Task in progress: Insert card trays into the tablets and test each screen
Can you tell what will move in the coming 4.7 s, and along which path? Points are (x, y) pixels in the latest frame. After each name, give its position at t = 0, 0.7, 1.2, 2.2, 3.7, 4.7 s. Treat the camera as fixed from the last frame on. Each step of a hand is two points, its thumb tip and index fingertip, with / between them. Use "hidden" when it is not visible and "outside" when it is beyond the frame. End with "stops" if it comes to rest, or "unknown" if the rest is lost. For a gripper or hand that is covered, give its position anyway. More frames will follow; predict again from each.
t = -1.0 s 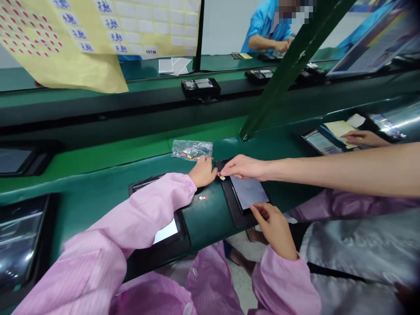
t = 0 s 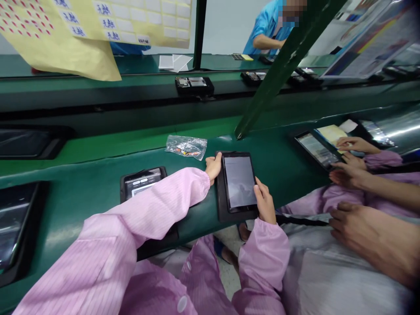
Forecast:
black tablet with gray screen: (239, 181) (227, 190) (235, 180) (271, 212) (240, 193) (247, 187)
left hand: (218, 152)/(217, 158) (216, 161)/(204, 159) (238, 158)/(236, 144) (270, 214)/(271, 211) (247, 184)/(253, 184) (248, 168)/(249, 169)
right hand: (255, 186)/(254, 177) (254, 194)/(245, 185) (259, 196)/(255, 171) (200, 180)/(203, 180) (257, 190)/(253, 194) (254, 175)/(252, 178)

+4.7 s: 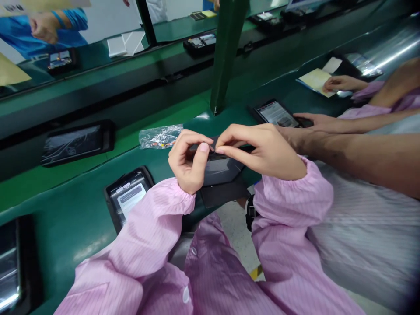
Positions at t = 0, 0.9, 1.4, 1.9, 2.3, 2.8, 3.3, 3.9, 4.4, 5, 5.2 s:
black tablet with gray screen: (222, 164) (222, 164) (221, 160) (219, 167) (218, 170) (217, 168) (218, 165) (201, 123) (194, 84) stops
black tablet with white screen: (131, 197) (131, 197) (131, 197) (131, 197) (131, 197) (131, 197) (131, 197) (131, 197) (131, 197) (131, 197) (114, 216)
film-covered tablet with colorful lock screen: (73, 144) (73, 144) (73, 144) (73, 144) (73, 144) (58, 125) (52, 118) outside outside outside outside
red and white SIM card: hidden (217, 147) (248, 117) (230, 153) (244, 202) (227, 193) (219, 191) (192, 144) (159, 126) (160, 239) (143, 246)
left hand: (208, 145)/(212, 145) (205, 143)/(209, 145) (191, 145)/(203, 135) (195, 143)/(193, 143) (165, 140)/(153, 120) unknown
right hand: (217, 150)/(219, 154) (214, 155)/(216, 152) (253, 114)/(252, 117) (234, 148)/(234, 152) (246, 196)/(250, 196) (227, 190)/(233, 193) (221, 187)/(230, 192) (191, 140)/(202, 140) (159, 121)/(167, 122) (162, 226)/(173, 227) (146, 234)/(154, 238)

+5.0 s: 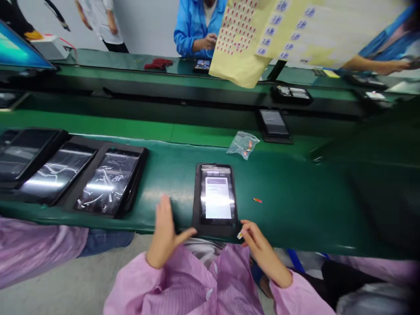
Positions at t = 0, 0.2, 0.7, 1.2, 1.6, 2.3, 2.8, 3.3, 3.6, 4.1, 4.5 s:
clear plastic bag of small cards: (243, 144) (243, 144) (244, 141) (258, 155) (283, 167) (323, 172) (315, 177) (315, 178) (312, 180) (315, 183) (308, 183)
black tablet with white screen: (217, 195) (210, 189) (205, 143) (220, 113) (347, 123) stops
red and white SIM card: (240, 234) (225, 229) (237, 154) (260, 183) (277, 196) (290, 209) (297, 213) stops
left hand: (188, 229)/(162, 199) (204, 226)/(187, 196) (205, 167)/(187, 150) (228, 137)/(222, 126) (277, 154)/(270, 156) (343, 156)/(345, 153) (322, 160)/(328, 156) (334, 167)/(351, 171) (331, 170)/(347, 175) (335, 172)/(348, 170) (298, 182)/(287, 176)
right hand: (245, 226)/(243, 232) (227, 221)/(226, 229) (236, 151)/(236, 154) (263, 179)/(262, 184) (282, 194)/(279, 197) (300, 211)/(294, 212) (302, 208)/(302, 213) (354, 180)/(348, 179) (346, 186)/(341, 184) (319, 188)/(308, 185) (310, 183)/(296, 184)

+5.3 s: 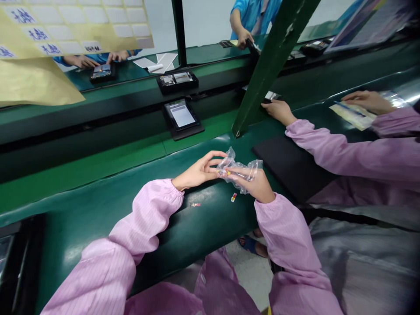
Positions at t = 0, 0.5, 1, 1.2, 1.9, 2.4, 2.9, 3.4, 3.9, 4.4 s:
clear plastic bag of small cards: (238, 171) (240, 171) (243, 170) (238, 165) (232, 163) (243, 167) (255, 171) (238, 159) (233, 165) (232, 166)
small orange card tray: hidden hidden hidden (296, 200) (270, 190) (278, 184) (279, 185) (281, 185) (196, 205) (200, 204)
left hand: (224, 175)/(227, 156) (220, 172)/(221, 153) (215, 169)/(218, 149) (214, 169)/(215, 149) (211, 170)/(211, 152) (215, 172)/(215, 152) (220, 177)/(222, 155) (216, 169)/(213, 153) (213, 171)/(212, 156) (211, 170)/(211, 157)
right hand: (229, 177)/(225, 170) (236, 175)/(232, 171) (280, 193)/(280, 190) (282, 197)/(289, 190) (269, 193)/(265, 189) (277, 186)/(278, 184) (275, 183)/(273, 181) (280, 187)/(275, 184) (198, 206)/(198, 202) (201, 208)/(202, 202)

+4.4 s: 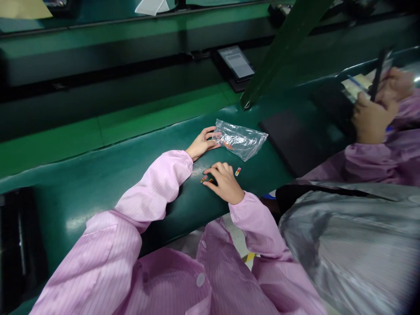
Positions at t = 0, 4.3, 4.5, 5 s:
clear plastic bag of small cards: (240, 140) (250, 133) stops
film-covered tablet with colorful lock screen: hidden (118, 214) (145, 204) (139, 207)
small orange card tray: (205, 178) (209, 185) stops
right hand: (206, 181)/(207, 175) (139, 236)/(158, 201) (169, 255)/(179, 226) (155, 208)/(148, 199)

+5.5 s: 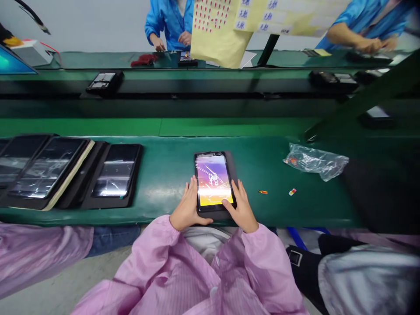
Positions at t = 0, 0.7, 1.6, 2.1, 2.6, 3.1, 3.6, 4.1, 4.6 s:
right hand: (222, 199)/(231, 181) (200, 214)/(206, 190) (225, 196)/(220, 182) (223, 209)/(215, 198) (232, 188)/(225, 178) (229, 196)/(222, 183) (223, 186)/(221, 171) (202, 201)/(208, 179) (205, 222)/(210, 197)

